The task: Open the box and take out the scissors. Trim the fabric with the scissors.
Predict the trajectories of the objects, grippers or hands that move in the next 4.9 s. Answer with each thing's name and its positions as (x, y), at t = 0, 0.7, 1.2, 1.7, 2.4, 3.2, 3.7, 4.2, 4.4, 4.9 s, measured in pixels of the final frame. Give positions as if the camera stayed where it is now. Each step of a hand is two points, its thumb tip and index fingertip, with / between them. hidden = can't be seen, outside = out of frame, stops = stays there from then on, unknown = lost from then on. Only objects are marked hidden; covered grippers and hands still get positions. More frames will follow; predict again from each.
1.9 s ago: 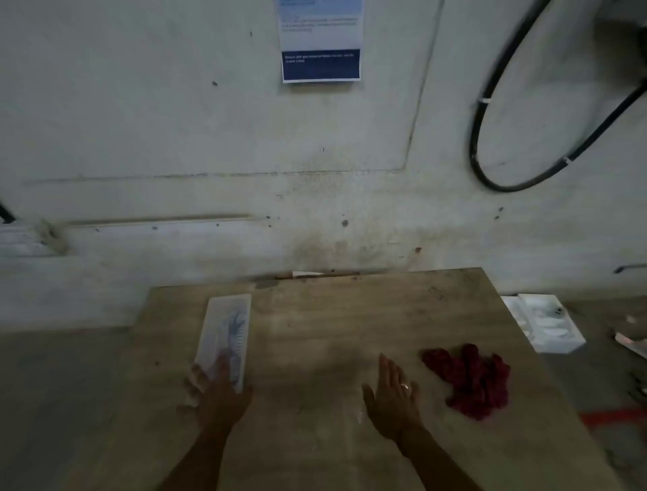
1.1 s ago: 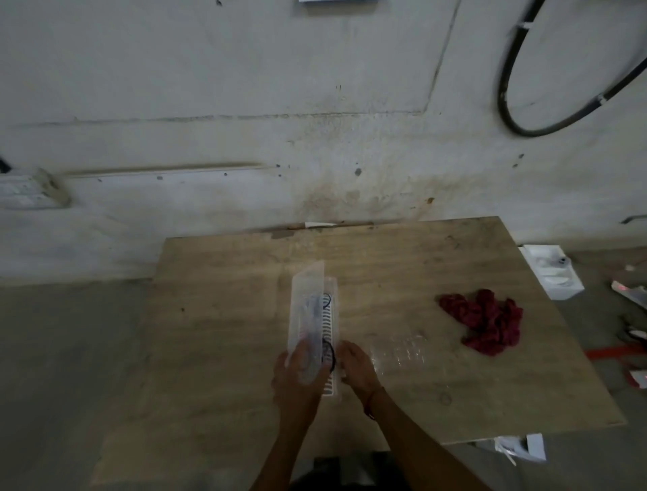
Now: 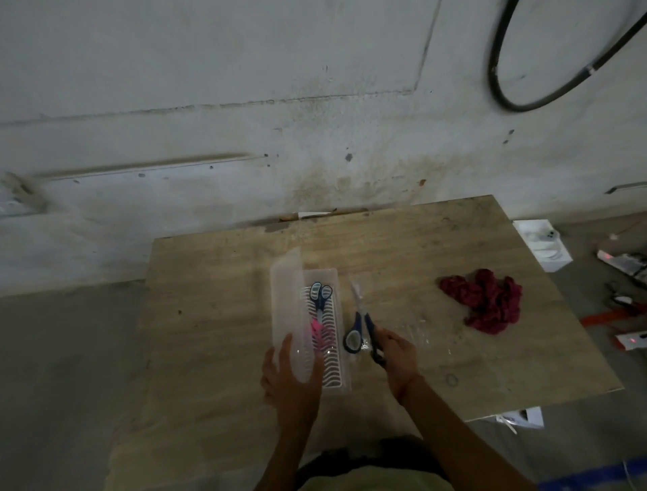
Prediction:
translucent plastic box with lid: (315, 328) (318, 324) (262, 302) (275, 301) stops
large blue-handled scissors: (362, 322) (408, 334) (394, 326) (404, 285) (399, 290) (404, 301) (389, 294) (392, 298) stops
crumpled dark red fabric: (487, 299) (487, 299) (487, 299) (487, 299) (487, 299) (478, 294) (475, 299) (452, 319) (452, 319) (447, 305)
left hand: (321, 354)/(290, 336) (362, 374)/(328, 345) (286, 348)/(263, 322) (408, 291)/(404, 289) (412, 296)/(398, 290) (410, 306)/(404, 293) (392, 291)/(386, 296) (397, 294)/(391, 298) (397, 295)/(389, 298) (400, 295)/(393, 305)
right hand: (376, 331)/(367, 336) (419, 353)/(415, 353) (410, 342)/(403, 342) (415, 304)/(406, 306) (416, 300)/(416, 302) (491, 271)/(488, 271) (487, 278)/(485, 272) (468, 280)/(461, 283) (437, 289)/(436, 279) (465, 264)/(467, 264)

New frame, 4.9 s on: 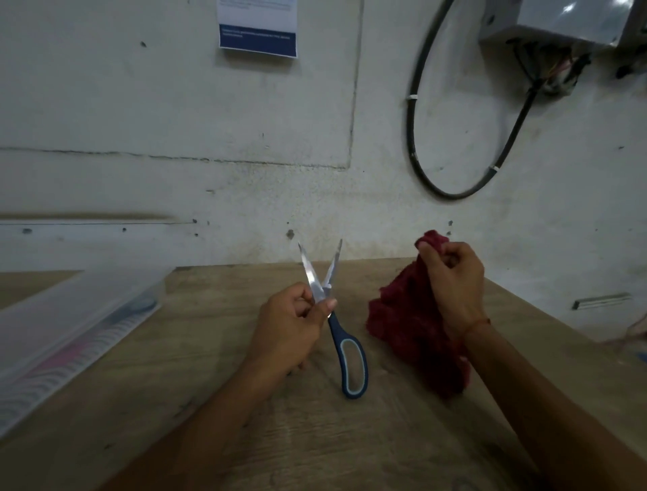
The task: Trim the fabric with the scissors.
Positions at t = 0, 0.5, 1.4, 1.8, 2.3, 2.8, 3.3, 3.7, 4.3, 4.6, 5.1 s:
large blue-handled scissors: (326, 303) (320, 302) (326, 308) (321, 314) (303, 306) (313, 305) (319, 309) (330, 310) (330, 311) (325, 310) (330, 324)
crumpled dark red fabric: (417, 319) (423, 328) (366, 325) (401, 325) (400, 324) (373, 335) (370, 338) (360, 331) (355, 330) (346, 324) (361, 327)
left hand: (331, 297)/(319, 314) (325, 291)/(317, 297) (335, 300)/(318, 316) (331, 307)/(313, 322) (311, 301)/(297, 315) (315, 292)/(316, 313) (315, 293)/(318, 315) (333, 292)/(331, 311) (340, 305)/(326, 317) (334, 306)/(320, 320) (341, 318)/(330, 329)
right hand: (425, 241)/(429, 248) (340, 300)/(318, 278) (363, 295)/(351, 251) (402, 262)/(404, 259) (399, 268)/(389, 259) (348, 285)/(346, 289) (347, 281)/(352, 279) (341, 291)/(333, 277) (355, 297)/(337, 269) (343, 305)/(321, 277) (367, 293)/(351, 259)

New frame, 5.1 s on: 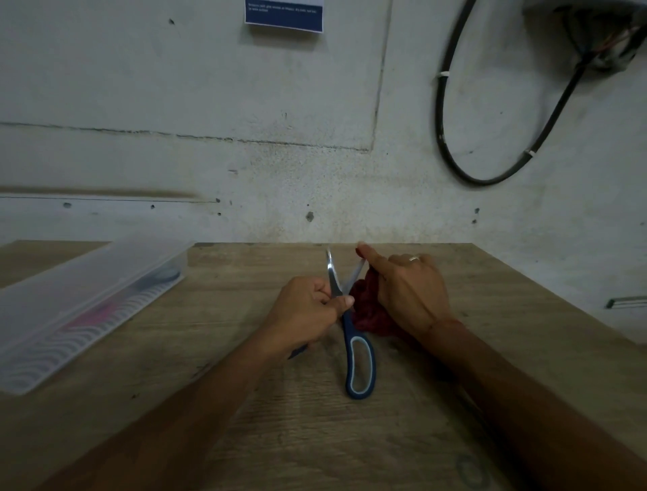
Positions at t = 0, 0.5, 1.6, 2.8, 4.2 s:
large blue-handled scissors: (342, 301) (339, 300) (348, 289) (351, 310) (343, 303)
crumpled dark red fabric: (372, 306) (400, 304) (376, 316) (388, 332) (384, 323)
left hand: (352, 295)/(342, 306) (349, 297)/(338, 303) (363, 286)/(351, 290) (360, 299)/(354, 308) (354, 295)/(345, 300)
right hand: (380, 273)/(365, 239) (415, 239)/(412, 239) (358, 258)/(398, 249) (346, 293)/(369, 271) (345, 285)/(350, 285)

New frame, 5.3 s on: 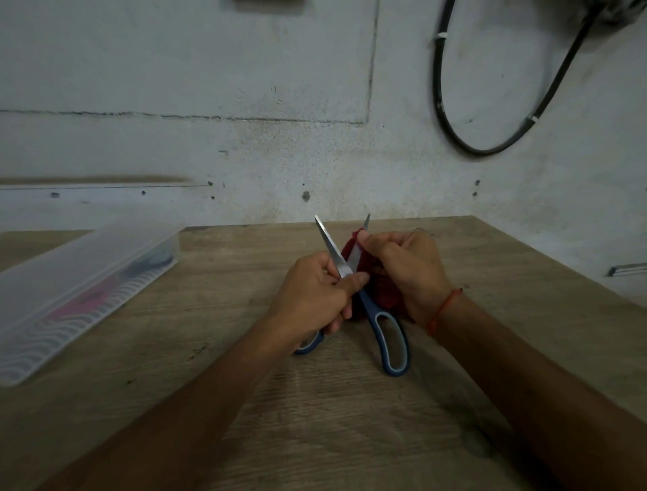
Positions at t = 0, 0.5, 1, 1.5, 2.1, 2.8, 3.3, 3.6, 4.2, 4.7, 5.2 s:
large blue-handled scissors: (352, 277) (346, 282) (342, 271) (344, 260) (350, 271) (345, 280) (358, 290) (350, 280) (328, 277) stops
crumpled dark red fabric: (377, 288) (388, 302) (371, 304) (365, 303) (376, 284) (371, 297) (410, 284) (411, 282) (361, 298) (359, 286) (353, 284)
left hand: (365, 271)/(352, 279) (358, 278)/(346, 285) (353, 265)/(347, 297) (361, 258)/(348, 288) (367, 272)/(352, 304) (365, 277)/(343, 313) (380, 290)/(346, 322) (369, 277)/(344, 313) (344, 275)/(331, 304) (350, 274)/(328, 305) (349, 274)/(325, 309)
right hand: (360, 234)/(353, 250) (342, 266)/(341, 278) (343, 245)/(339, 268) (353, 230)/(345, 251) (376, 219)/(362, 237) (354, 255)/(348, 270) (418, 220)/(408, 221) (406, 228)/(413, 227) (337, 263)/(330, 254) (357, 249)/(352, 238) (355, 259)/(338, 248)

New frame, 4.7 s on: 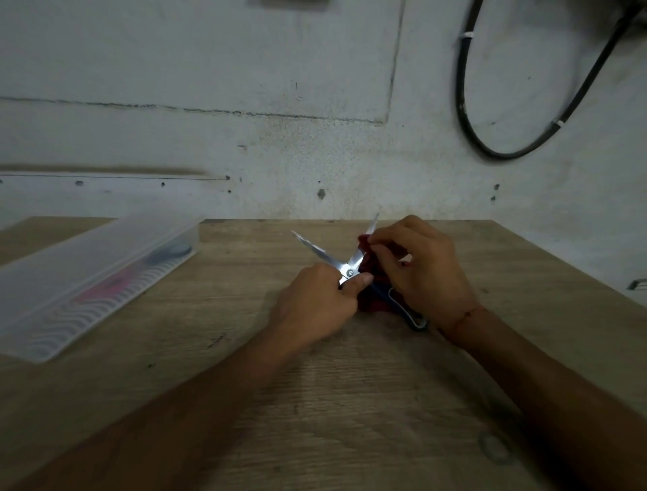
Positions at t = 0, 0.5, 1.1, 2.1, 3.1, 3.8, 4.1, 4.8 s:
large blue-handled scissors: (350, 273) (348, 275) (351, 279) (347, 272) (356, 282) (364, 246) (353, 252) (339, 257)
crumpled dark red fabric: (377, 285) (371, 283) (380, 275) (369, 294) (375, 296) (405, 298) (387, 286) (374, 273)
left hand: (369, 272)/(346, 303) (367, 273)/(341, 306) (371, 276)/(341, 305) (358, 265)/(340, 284) (371, 276)/(349, 295) (378, 245)/(350, 252) (372, 252)/(362, 267) (337, 253)/(326, 250)
right hand: (377, 248)/(372, 236) (374, 257)/(357, 246) (390, 248)/(371, 228) (374, 264)/(347, 247) (368, 276)/(353, 260) (398, 233)/(386, 209) (379, 248)/(377, 216) (389, 258)/(380, 237)

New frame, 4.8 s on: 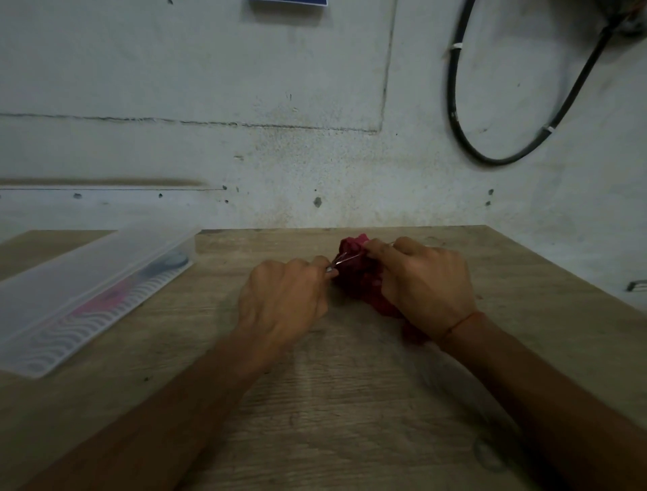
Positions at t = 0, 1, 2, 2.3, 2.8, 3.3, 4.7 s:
large blue-handled scissors: (334, 266) (317, 260) (335, 276) (334, 269) (336, 252) (319, 263) (349, 271)
crumpled dark red fabric: (369, 281) (431, 270) (350, 304) (347, 300) (343, 289) (396, 282) (377, 299)
left hand: (331, 262)/(321, 259) (329, 256)/(328, 282) (353, 288)/(311, 257) (348, 274)/(280, 237) (344, 252)/(350, 257) (318, 246)/(330, 263) (354, 269)/(351, 283)
right hand: (382, 266)/(373, 245) (453, 193)/(448, 181) (354, 274)/(340, 263) (358, 267)/(343, 259) (358, 261)/(340, 250) (397, 232)/(398, 227) (364, 255)/(361, 268)

